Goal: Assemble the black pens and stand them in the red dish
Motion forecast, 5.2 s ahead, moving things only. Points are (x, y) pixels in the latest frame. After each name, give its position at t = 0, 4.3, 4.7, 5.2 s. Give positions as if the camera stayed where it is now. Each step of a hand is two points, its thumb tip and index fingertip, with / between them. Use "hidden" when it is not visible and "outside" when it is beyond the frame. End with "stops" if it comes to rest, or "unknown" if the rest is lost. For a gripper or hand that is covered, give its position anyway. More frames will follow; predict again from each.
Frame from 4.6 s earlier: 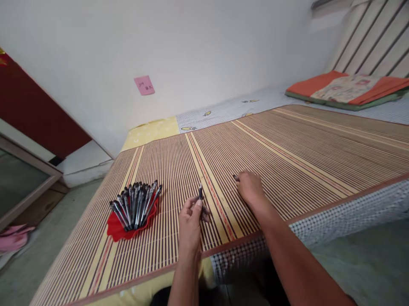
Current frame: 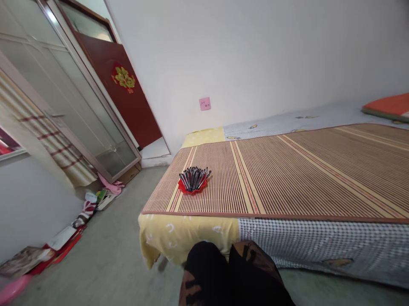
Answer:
black pen: hidden (217, 249) (191, 180) hidden

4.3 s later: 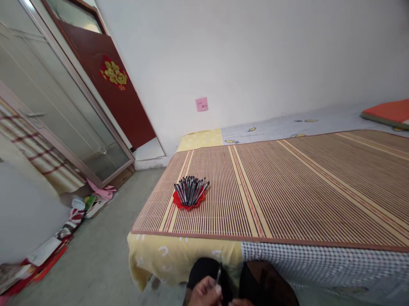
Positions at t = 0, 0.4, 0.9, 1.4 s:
black pen: (218, 279) (188, 195) hidden hidden
left hand: (213, 276)/(211, 286) (195, 194)/(194, 196) (205, 238)/(208, 234) (228, 261)/(227, 252)

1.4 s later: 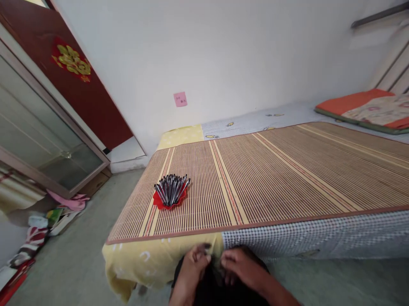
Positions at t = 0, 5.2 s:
left hand: (210, 255)/(210, 247) (160, 201)/(156, 203)

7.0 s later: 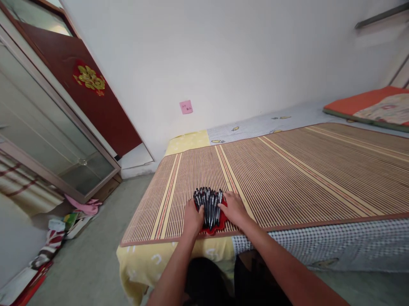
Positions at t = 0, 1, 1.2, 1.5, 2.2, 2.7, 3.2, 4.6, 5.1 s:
bunch of black pens: (210, 207) (207, 208) (206, 206) (205, 196) (208, 205) (207, 206) (207, 205) (204, 209) (205, 211)
left hand: (203, 207)/(200, 200) (211, 201)/(207, 200) (211, 200)/(207, 198) (211, 199)/(206, 195) (212, 204)/(207, 199) (213, 206)/(210, 202) (213, 205)/(210, 202) (203, 194)/(203, 194) (200, 201)/(204, 201)
right hand: (219, 203)/(220, 197) (208, 210)/(210, 204) (207, 209)/(206, 202) (209, 203)/(206, 194) (210, 208)/(208, 198) (208, 210)/(207, 201) (207, 211)/(206, 204) (203, 205)/(201, 204) (203, 209)/(208, 208)

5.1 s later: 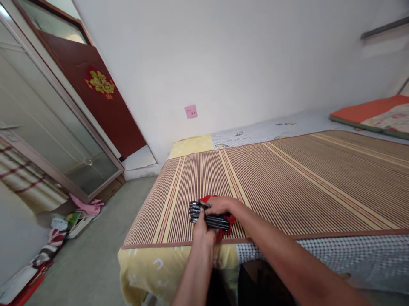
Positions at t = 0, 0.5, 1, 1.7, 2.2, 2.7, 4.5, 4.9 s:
left hand: (204, 206)/(207, 206) (204, 209)/(207, 209) (213, 206)/(206, 201) (216, 210)/(212, 207) (217, 215)/(213, 205) (215, 214)/(212, 207) (210, 205)/(208, 204) (205, 209)/(203, 204)

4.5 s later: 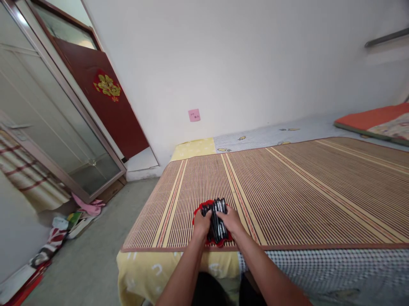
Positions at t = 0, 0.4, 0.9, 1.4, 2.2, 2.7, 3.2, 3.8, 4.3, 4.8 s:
black pen: hidden hidden hidden hidden hidden hidden hidden hidden (222, 217) (253, 250)
left hand: (211, 209)/(210, 208) (206, 213)/(204, 207) (219, 204)/(222, 198) (225, 208)/(224, 199) (223, 209)/(222, 196) (216, 238)/(213, 210) (200, 222)/(202, 215) (205, 233)/(209, 224) (198, 228)/(202, 223) (205, 221)/(205, 215)
right hand: (217, 212)/(217, 209) (225, 219)/(221, 208) (228, 222)/(223, 212) (227, 220)/(223, 213) (233, 215)/(228, 206) (227, 208)/(221, 201) (226, 216)/(222, 205) (217, 233)/(211, 230) (222, 219)/(221, 218) (254, 249)/(250, 244)

